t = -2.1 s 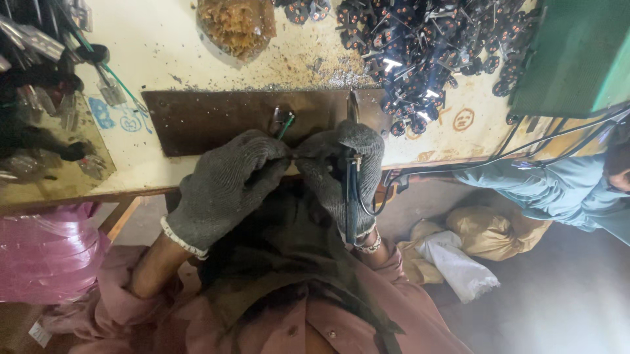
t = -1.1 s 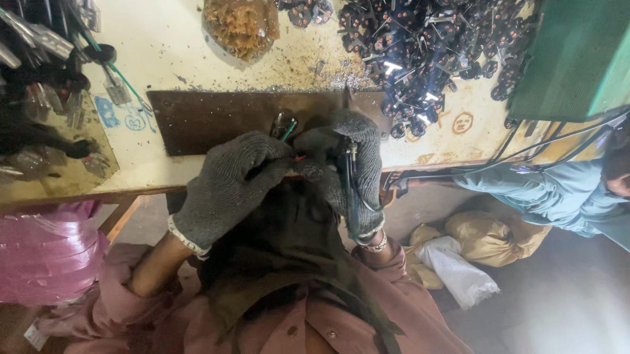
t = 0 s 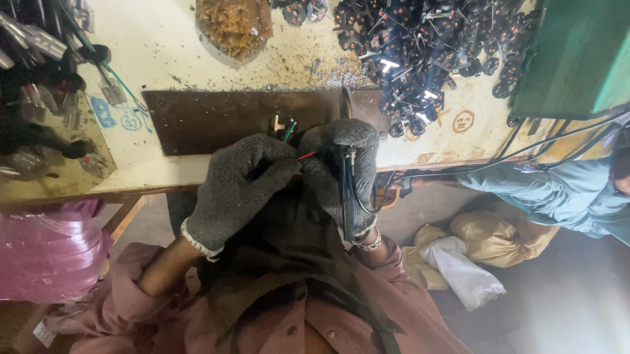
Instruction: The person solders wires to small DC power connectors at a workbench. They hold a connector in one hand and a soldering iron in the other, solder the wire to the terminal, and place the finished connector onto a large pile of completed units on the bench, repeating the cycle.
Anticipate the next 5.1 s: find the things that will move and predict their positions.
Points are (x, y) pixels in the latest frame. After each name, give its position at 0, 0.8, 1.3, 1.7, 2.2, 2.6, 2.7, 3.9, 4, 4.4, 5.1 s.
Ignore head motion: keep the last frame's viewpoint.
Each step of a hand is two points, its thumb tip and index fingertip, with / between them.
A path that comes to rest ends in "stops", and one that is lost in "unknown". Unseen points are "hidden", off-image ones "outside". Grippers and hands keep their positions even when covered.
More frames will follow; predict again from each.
soldering iron with blue handle: (348, 167) (370, 166) (327, 169) (333, 167) (329, 166) (336, 165) (348, 171) (328, 196) (328, 196) (329, 197) (333, 193)
black cable with red and green wires and round connector: (287, 152) (202, 18) (285, 165) (287, 143) (288, 134) stops
left hand: (290, 168)/(287, 159) (189, 45)/(184, 41) (283, 170)/(279, 158) (276, 150)/(276, 135) (282, 139)/(277, 130) (280, 140)/(274, 129) (280, 141)/(274, 130) (284, 139)/(276, 133) (282, 144)/(276, 136) stops
right hand: (310, 162)/(324, 136) (334, 142)/(362, 129) (312, 151)/(308, 139) (303, 144)/(308, 126) (294, 149)/(301, 121) (297, 156)/(309, 131) (304, 160)/(313, 142) (310, 175)/(311, 171) (308, 173)/(310, 170) (311, 175)/(310, 170) (311, 174)/(319, 164)

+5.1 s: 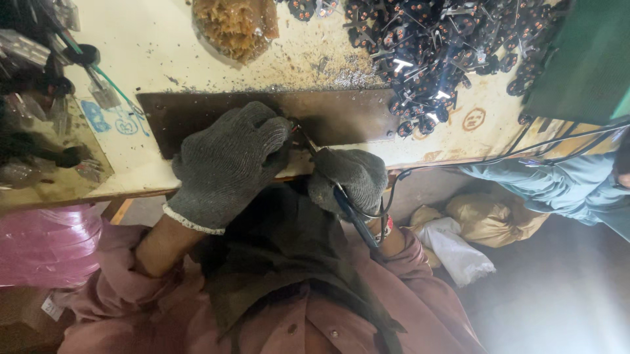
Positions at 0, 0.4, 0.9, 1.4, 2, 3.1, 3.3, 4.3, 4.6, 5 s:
soldering iron with blue handle: (338, 191) (340, 188) (345, 186) (345, 188) (364, 166) (391, 108) (378, 113) (380, 187) (361, 184) (351, 158)
black cable with red and green wires and round connector: (290, 129) (292, 128) (291, 127) (291, 128) (244, 125) (246, 120) (247, 119) (247, 123) (297, 133) (271, 148)
small round black connector: hidden hidden hidden hidden hidden hidden (336, 64) (319, 104) stops
left hand: (284, 145)/(282, 134) (285, 143)/(281, 134) (283, 145)/(280, 132) (283, 147)/(279, 130) (241, 131)/(238, 126) (238, 122)/(237, 122) (237, 123)/(237, 124) (243, 136)/(240, 131) (291, 142)/(286, 139) (260, 169)/(252, 140)
right hand: (315, 170)/(324, 161) (320, 167)/(322, 159) (325, 173)/(326, 163) (325, 181)/(324, 169) (374, 188)/(353, 175) (354, 71)/(376, 56) (340, 66)/(370, 51) (343, 147)/(352, 125) (335, 155)/(334, 149) (323, 132)/(337, 109)

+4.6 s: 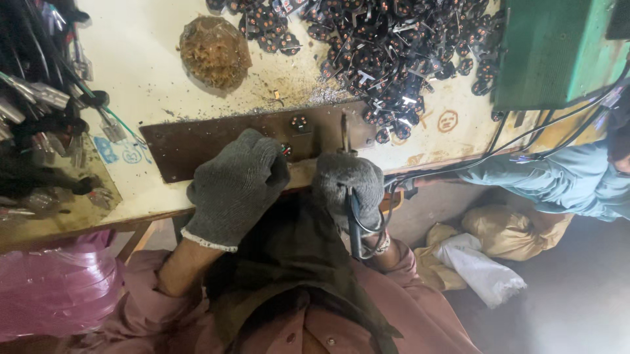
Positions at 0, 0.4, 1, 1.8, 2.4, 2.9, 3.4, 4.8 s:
soldering iron with blue handle: (349, 192) (333, 166) (352, 185) (349, 156) (403, 175) (373, 199) (338, 184) (346, 176)
black cable with red and green wires and round connector: (282, 150) (260, 166) hidden hidden hidden hidden hidden hidden
black cable with red and green wires: hidden hidden hidden hidden (304, 176) (266, 168) (267, 170) (283, 174)
left hand: (279, 159)/(273, 157) (253, 187)/(241, 160) (324, 162)/(322, 134) outside (211, 228)/(218, 196) (255, 182)/(253, 174) (260, 180)/(250, 168) (278, 183)/(276, 176)
right hand: (321, 168)/(320, 163) (305, 146)/(313, 124) (325, 145)/(344, 128) (319, 130)/(331, 113) (384, 152)/(398, 126) (330, 160)/(336, 156) (287, 183)/(295, 172) (297, 178)/(301, 164)

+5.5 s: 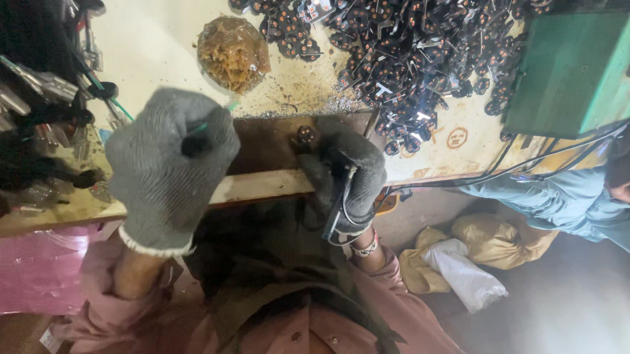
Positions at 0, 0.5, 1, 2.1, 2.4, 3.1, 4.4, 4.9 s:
soldering iron with blue handle: (349, 177) (345, 182) (338, 203) (332, 203) (329, 205) (355, 192) (311, 206) (340, 191)
black cable with red and green wires: (200, 128) (274, 152) (279, 150) (279, 150) (279, 153) (279, 148) (275, 157) (274, 158)
small round black connector: (305, 135) (284, 143) (284, 143) (284, 143) (284, 143) (284, 143) (277, 148) (277, 144)
left hand: (232, 114)/(216, 115) (268, 162)/(263, 151) (274, 158)/(268, 149) (281, 159)/(275, 149) (279, 163)/(273, 152) (280, 156)/(273, 152) (282, 163)/(263, 158) (281, 167)/(261, 159)
right hand: (314, 148)/(332, 137) (305, 182)/(315, 152) (322, 194)/(317, 177) (307, 191)/(310, 179) (306, 193)/(309, 179) (336, 189)/(334, 177) (288, 195)/(286, 180) (295, 178)/(297, 170)

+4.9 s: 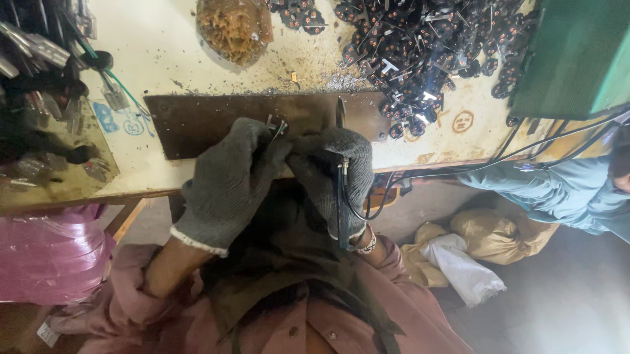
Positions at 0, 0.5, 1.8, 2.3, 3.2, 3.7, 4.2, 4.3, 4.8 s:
soldering iron with blue handle: (343, 175) (344, 187) (348, 167) (351, 166) (363, 174) (360, 165) (332, 168) stops
black cable with red and green wires: (275, 140) (278, 152) (286, 153) (274, 141) (245, 116) (174, 69) (288, 154) (288, 150) (297, 147)
small round black connector: (279, 125) (279, 132) (279, 131) (261, 109) (230, 91) (155, 9) (288, 131) (293, 130) (295, 129)
left hand: (282, 149)/(262, 141) (268, 165)/(274, 151) (282, 164)/(284, 162) (273, 150)/(267, 142) (250, 119)/(242, 117) (198, 66)/(190, 71) (284, 158)/(283, 145) (282, 151)/(284, 141) (291, 147)/(290, 135)
right hand: (296, 162)/(298, 153) (295, 169)/(296, 158) (300, 158)/(324, 143) (310, 155)/(336, 132) (317, 149)/(325, 137) (320, 141)/(321, 128) (303, 153)/(310, 137) (302, 145)/(311, 130) (294, 153)/(312, 126)

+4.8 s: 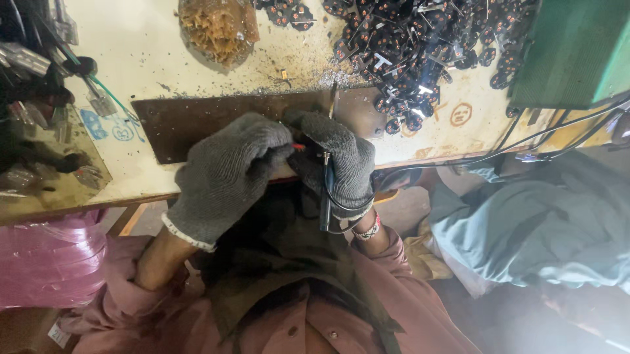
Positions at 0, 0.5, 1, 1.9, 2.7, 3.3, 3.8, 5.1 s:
soldering iron with blue handle: (328, 162) (327, 161) (344, 185) (332, 186) (330, 185) (352, 178) (345, 69) (373, 158)
black cable with red and green wires: (290, 147) (284, 129) (285, 127) (282, 129) (282, 129) (282, 128) (249, 128) (249, 129)
small round black connector: (288, 128) (290, 127) (287, 125) (286, 125) (285, 124) (286, 124) (253, 127) (253, 127)
left hand: (284, 146)/(282, 134) (280, 140)/(273, 133) (280, 138)/(272, 133) (284, 136)/(271, 138) (281, 142)/(274, 136) (278, 143)/(269, 134) (243, 136)/(235, 142) (241, 138)/(234, 143)
right hand: (288, 152)/(305, 124) (289, 151)/(304, 123) (318, 173)/(322, 158) (308, 175)/(315, 167) (304, 171)/(312, 158) (318, 159)/(331, 149) (317, 53)/(328, 41) (353, 145)/(354, 132)

